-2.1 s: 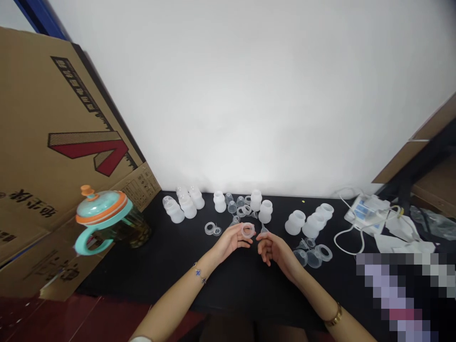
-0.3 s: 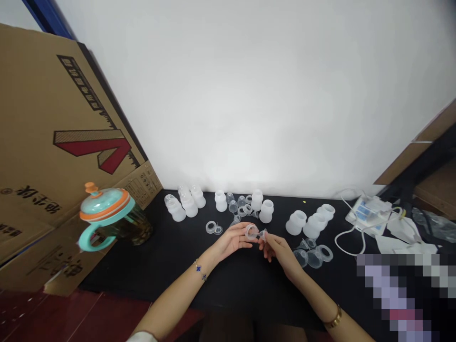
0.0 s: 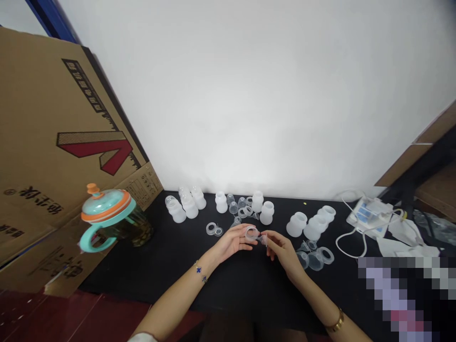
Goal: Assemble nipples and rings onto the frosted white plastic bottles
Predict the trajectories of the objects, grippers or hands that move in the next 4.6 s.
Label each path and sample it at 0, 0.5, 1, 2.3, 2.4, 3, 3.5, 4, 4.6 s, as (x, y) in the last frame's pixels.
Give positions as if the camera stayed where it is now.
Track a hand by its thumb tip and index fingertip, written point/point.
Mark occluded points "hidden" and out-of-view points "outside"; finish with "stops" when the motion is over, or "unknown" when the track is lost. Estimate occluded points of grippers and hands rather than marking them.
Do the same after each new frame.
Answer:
translucent plastic screw ring: (252, 234) (249, 230) (250, 230) (256, 242) stops
left hand: (247, 228)/(254, 227) (244, 224)/(250, 222) (247, 230)/(249, 223) (257, 251)/(257, 237) (257, 251)/(257, 237) (259, 252)/(258, 240) (260, 252)/(261, 243) (259, 251)/(261, 235) (260, 251)/(262, 237)
right hand: (263, 236)/(260, 236) (268, 232)/(269, 234) (268, 233)/(265, 232) (260, 245)/(263, 244) (259, 245)/(262, 244) (264, 237)/(262, 236) (260, 246)/(260, 237) (260, 246)/(259, 237) (263, 243)/(260, 236)

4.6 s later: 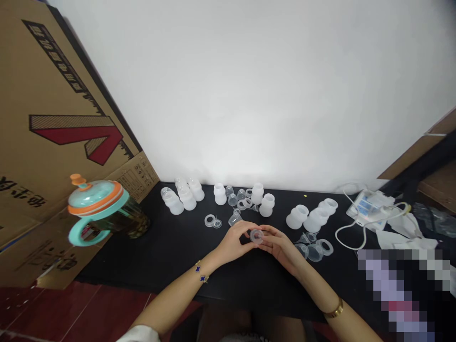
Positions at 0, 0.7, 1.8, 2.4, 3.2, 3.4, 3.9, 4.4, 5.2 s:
left hand: (260, 244)/(262, 230) (258, 237)/(262, 234) (253, 226)/(253, 217) (254, 237)/(257, 226) (253, 241)/(261, 230) stops
right hand: (262, 235)/(260, 228) (263, 233)/(258, 227) (257, 238)/(258, 234) (258, 237)/(258, 234) (256, 240)/(255, 242) stops

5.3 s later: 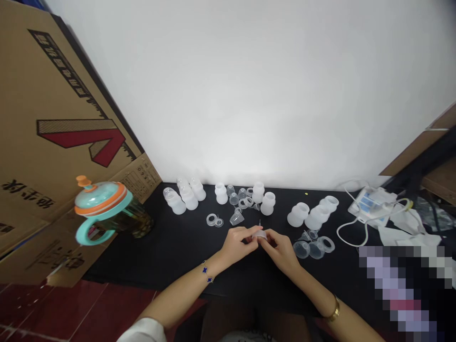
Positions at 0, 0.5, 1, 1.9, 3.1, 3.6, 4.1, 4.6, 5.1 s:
left hand: (254, 237)/(262, 228) (254, 237)/(262, 228) (255, 239)/(258, 220) (254, 234)/(251, 229) (255, 235)/(255, 227) (256, 239)/(257, 230) (255, 239)/(258, 231) (254, 238)/(260, 230) (255, 237)/(260, 225)
right hand: (259, 237)/(259, 242) (260, 237)/(260, 243) (259, 237)/(263, 245) (259, 235)/(258, 232) (259, 236)/(256, 234) (260, 238)/(258, 238) (260, 238)/(259, 240) stops

